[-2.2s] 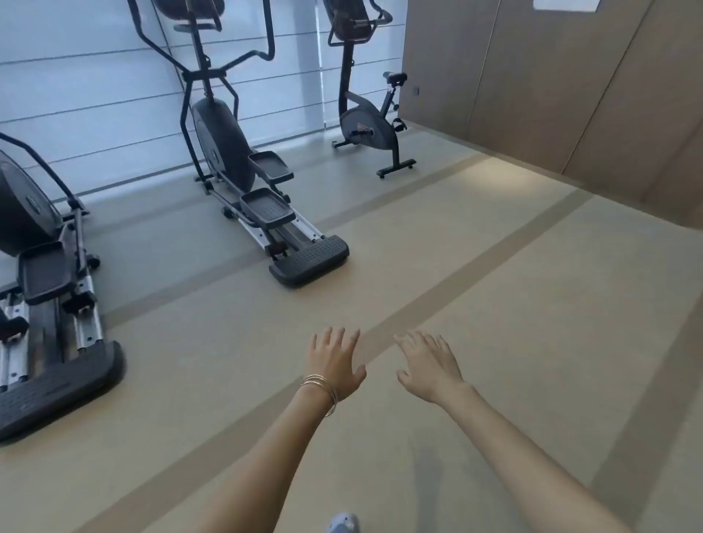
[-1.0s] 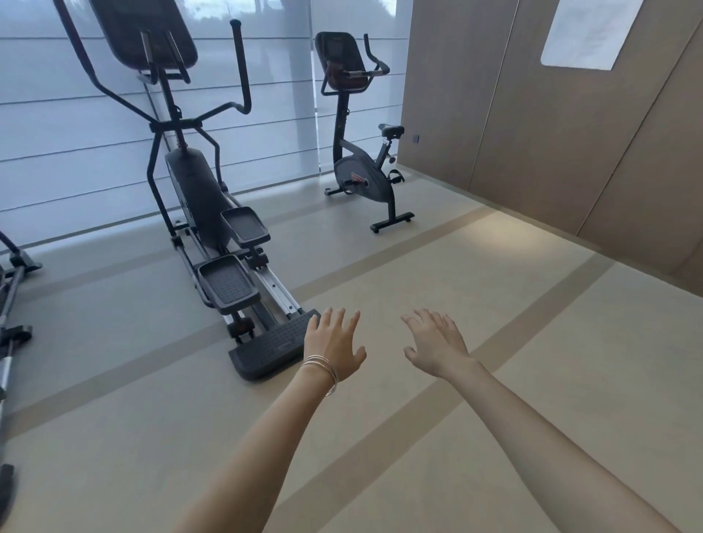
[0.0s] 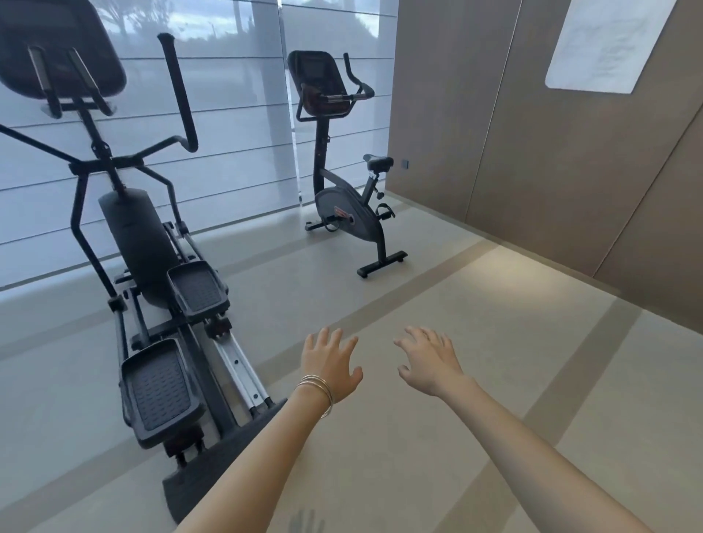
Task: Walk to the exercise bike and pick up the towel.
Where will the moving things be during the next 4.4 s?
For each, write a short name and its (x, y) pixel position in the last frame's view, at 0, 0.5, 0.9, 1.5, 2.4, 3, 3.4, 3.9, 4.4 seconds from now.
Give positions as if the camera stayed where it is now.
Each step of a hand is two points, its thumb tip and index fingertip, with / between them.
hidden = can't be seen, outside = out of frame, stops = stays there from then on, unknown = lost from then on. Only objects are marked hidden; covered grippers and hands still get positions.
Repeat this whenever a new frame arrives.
left hand: (362, 362)/(354, 331) (379, 255)/(369, 237) (376, 237)/(367, 225) (363, 189)/(358, 181) (348, 147)/(344, 139) (328, 127)/(326, 120) (318, 132)/(316, 125) (307, 107)/(305, 100) (300, 97)/(299, 90)
right hand: (400, 364)/(395, 335) (411, 252)/(401, 238) (401, 236)/(393, 227) (379, 185)/(374, 178) (362, 146)/(356, 141) (341, 125)/(338, 121) (333, 129)/(331, 124) (321, 101)/(319, 96) (306, 94)/(311, 88)

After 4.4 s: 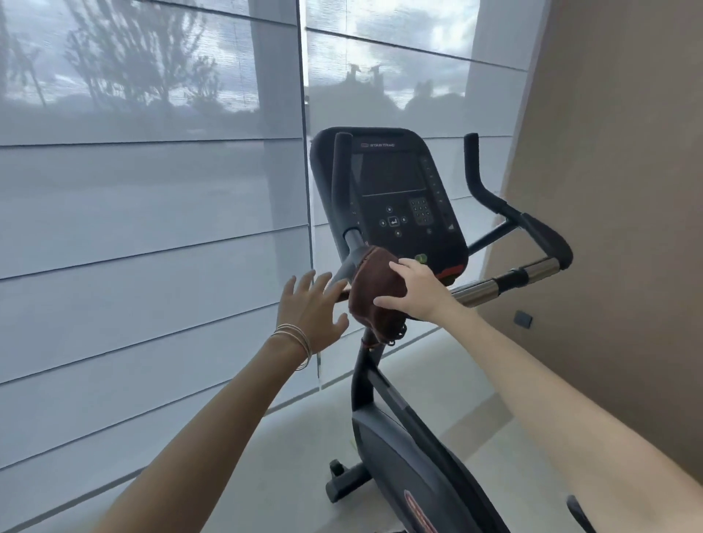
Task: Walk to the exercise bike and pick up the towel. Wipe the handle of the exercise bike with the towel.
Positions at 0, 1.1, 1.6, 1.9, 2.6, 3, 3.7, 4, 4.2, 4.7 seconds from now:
dark brown towel: (377, 292) (452, 325) (489, 369) (416, 317) (416, 312) (442, 326) (497, 301) (473, 327) (493, 318) (496, 334)
left hand: (347, 311)/(345, 276) (384, 345)/(384, 306) (401, 336)/(400, 296) (356, 309)/(357, 273) (363, 294)/(365, 265) (374, 294)/(373, 269) (433, 301)/(416, 283) (456, 302)/(426, 298) (455, 303)/(423, 301) (452, 314)/(433, 290)
right hand: (375, 298)/(390, 262) (475, 343)/(466, 327) (485, 318)/(474, 300) (408, 273)/(411, 263) (387, 262)/(393, 251) (422, 279)/(426, 268) (494, 268)/(493, 261) (469, 299)/(471, 283) (489, 284)/(488, 270) (490, 300)/(493, 285)

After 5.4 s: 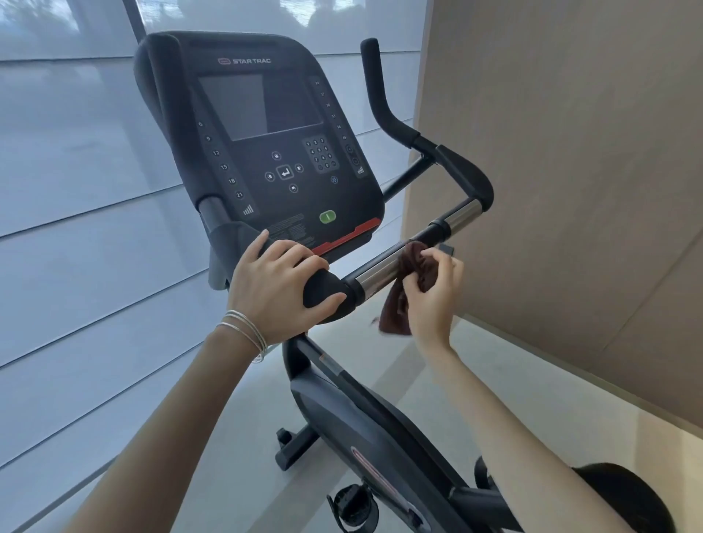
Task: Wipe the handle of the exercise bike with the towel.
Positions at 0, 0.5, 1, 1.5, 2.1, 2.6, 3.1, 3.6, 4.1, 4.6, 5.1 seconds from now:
dark brown towel: (406, 288) (392, 333) (399, 305) (385, 300) (397, 306) (425, 312) (452, 283) (475, 259) (472, 265) (470, 252) (478, 241)
left hand: (340, 289)/(321, 276) (340, 290)/(319, 274) (340, 291)/(320, 274) (316, 273)/(301, 263) (311, 278)/(293, 269) (375, 300)/(341, 280) (401, 282)/(362, 267) (428, 259)/(393, 249) (429, 257)/(403, 245) (426, 250)/(407, 235) (428, 251)/(410, 233)
right hand: (410, 272)/(419, 255) (385, 307)/(394, 291) (392, 276)/(394, 258) (363, 263)/(361, 241) (375, 249)/(378, 234) (413, 257)/(415, 242) (430, 239)/(427, 223) (460, 211)/(459, 199) (453, 226)/(452, 211) (461, 222)/(461, 207) (472, 209)/(472, 195)

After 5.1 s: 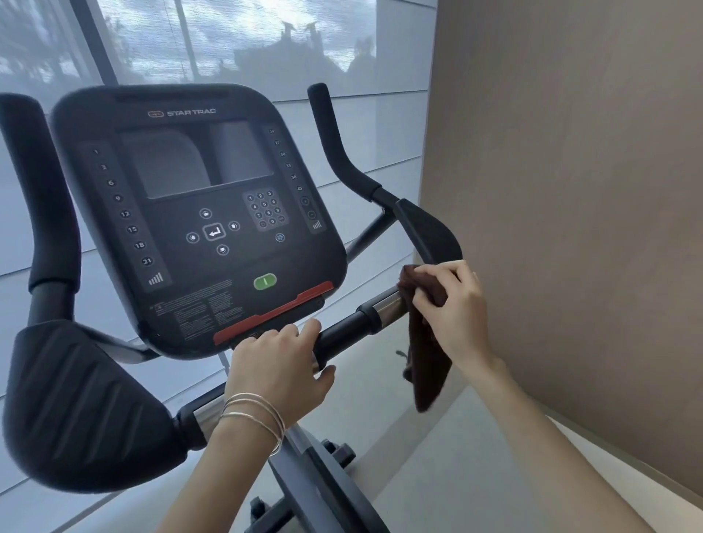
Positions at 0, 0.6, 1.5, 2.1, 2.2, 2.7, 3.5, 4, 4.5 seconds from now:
dark brown towel: (425, 333) (456, 287) (373, 351) (236, 419) (192, 455) (231, 462) (340, 347) (351, 369) (380, 344)
left hand: (341, 352)/(324, 323) (340, 351)/(325, 322) (299, 385)/(273, 324) (104, 411)/(179, 370) (112, 404)/(168, 376) (167, 359)/(154, 368) (152, 391)/(182, 373) (243, 431)/(222, 395) (238, 435)/(211, 423)
right hand: (417, 289)/(418, 271) (437, 228)/(438, 219) (355, 308)/(359, 286) (224, 404)/(240, 373) (190, 424)/(202, 390) (243, 385)/(252, 358) (321, 318)/(327, 305) (299, 308)/(314, 296) (375, 297)/(386, 285)

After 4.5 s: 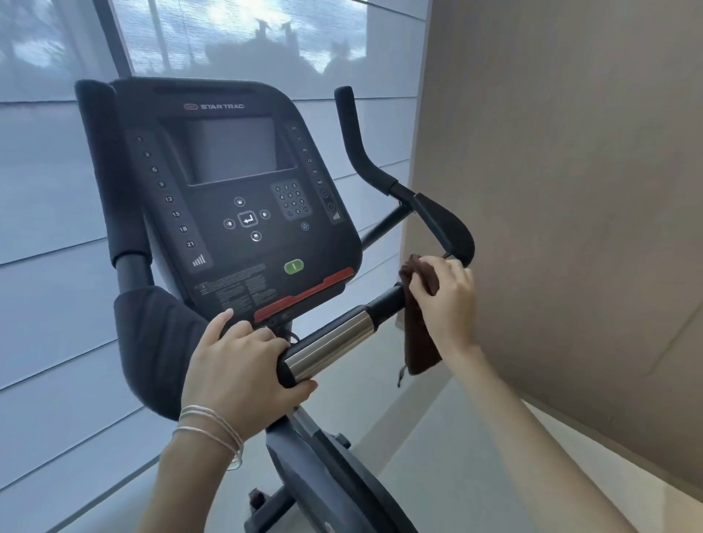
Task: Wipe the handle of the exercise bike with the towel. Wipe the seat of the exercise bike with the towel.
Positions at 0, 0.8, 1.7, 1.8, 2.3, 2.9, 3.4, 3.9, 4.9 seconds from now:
dark brown towel: (418, 313) (378, 359) (318, 418) (339, 403) (409, 323) (453, 307) (426, 329) (466, 359) outside
left hand: (323, 379)/(287, 377) (320, 375)/(286, 369) (299, 352)/(269, 371) (299, 351)/(268, 374) (303, 351)/(266, 375) (309, 344)/(276, 371) (306, 342)/(271, 370) (307, 348)/(280, 360) outside
right hand: (414, 272)/(421, 263) (363, 337)/(387, 325) (311, 384)/(336, 372) (327, 376)/(352, 366) (402, 289)/(415, 278) (459, 278)/(476, 270) (425, 297)/(440, 291) (457, 331)/(475, 316) outside

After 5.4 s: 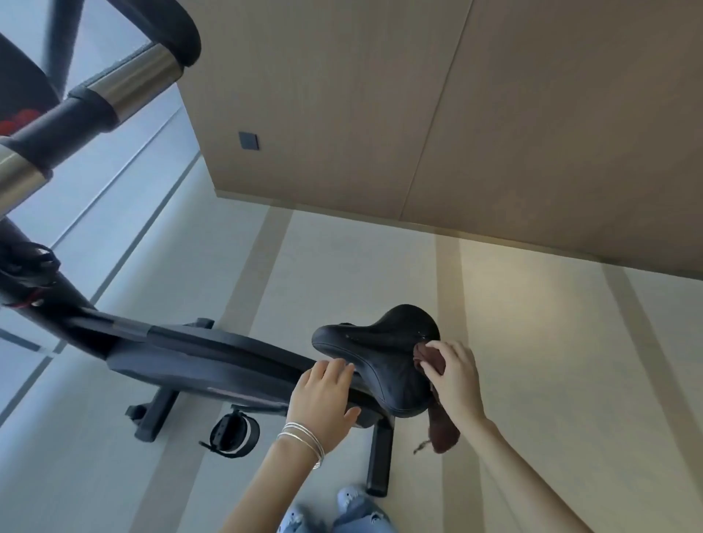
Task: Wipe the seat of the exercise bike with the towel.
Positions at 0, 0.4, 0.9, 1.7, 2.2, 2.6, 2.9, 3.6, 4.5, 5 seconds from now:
dark brown towel: (437, 398) (421, 314) (439, 371) (436, 369) (428, 335) (428, 340) (423, 335) (426, 336) (384, 327) (438, 325)
left hand: (362, 396)/(355, 349) (396, 389)/(364, 339) (422, 400)/(371, 350) (431, 397)/(371, 355) (428, 394)/(370, 354) (434, 390)/(368, 355) (434, 383)/(367, 354) (432, 383)/(366, 356) (433, 385)/(368, 358) (402, 364)/(352, 346)
right hand: (424, 366)/(427, 349) (415, 306)/(417, 294) (425, 359)/(419, 341) (424, 357)/(413, 345) (394, 322)/(382, 317) (430, 349)/(415, 343) (406, 344)/(391, 345) (411, 344)/(399, 344) (356, 340)/(340, 338) (414, 325)/(402, 318)

